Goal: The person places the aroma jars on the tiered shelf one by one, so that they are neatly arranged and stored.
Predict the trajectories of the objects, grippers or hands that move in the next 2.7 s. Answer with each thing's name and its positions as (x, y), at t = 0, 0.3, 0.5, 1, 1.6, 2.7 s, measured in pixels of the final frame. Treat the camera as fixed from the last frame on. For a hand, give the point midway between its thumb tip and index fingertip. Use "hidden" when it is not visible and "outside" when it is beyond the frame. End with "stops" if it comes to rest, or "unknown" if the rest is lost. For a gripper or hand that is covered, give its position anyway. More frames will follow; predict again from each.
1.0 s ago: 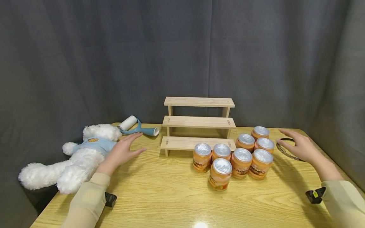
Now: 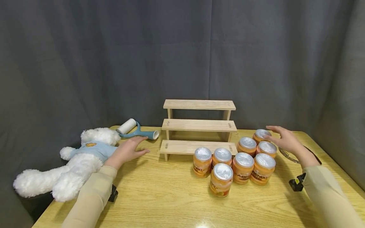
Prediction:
orange aroma jar with silver lid: (262, 136) (262, 136) (262, 136) (261, 136) (260, 136) (254, 120)
left hand: (152, 142) (154, 144) (160, 146) (166, 145) stops
right hand: (261, 131) (260, 132) (260, 132) (259, 132) (257, 134) (252, 114)

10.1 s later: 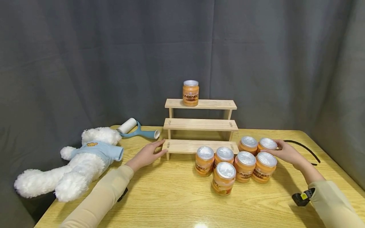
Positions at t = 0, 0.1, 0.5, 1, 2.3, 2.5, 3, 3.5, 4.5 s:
orange aroma jar with silver lid: (267, 146) (267, 146) (267, 145) (266, 144) (261, 122) (255, 117) (243, 106) (229, 99) (217, 96)
right hand: (263, 143) (263, 144) (263, 142) (264, 140) (261, 115) (256, 110) (245, 100) (230, 93) (218, 90)

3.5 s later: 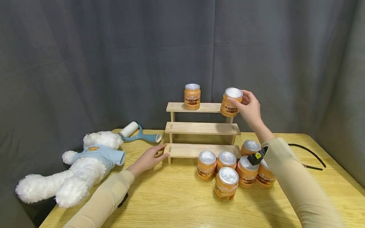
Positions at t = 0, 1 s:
orange aroma jar with silver lid: (231, 103) (219, 99)
right hand: (232, 96) (220, 93)

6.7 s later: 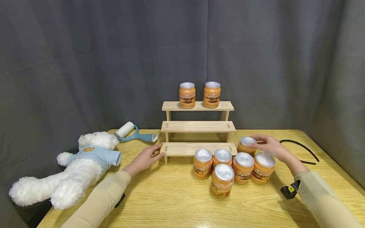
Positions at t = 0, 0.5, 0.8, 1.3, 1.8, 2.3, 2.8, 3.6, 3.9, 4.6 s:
orange aroma jar with silver lid: (246, 147) (252, 145) (252, 146) (252, 146) (254, 145) (256, 139) (252, 133) (232, 127) (221, 126) (195, 120)
right hand: (246, 140) (251, 138) (250, 139) (249, 141) (251, 139) (254, 131) (251, 125) (231, 119) (219, 117) (195, 112)

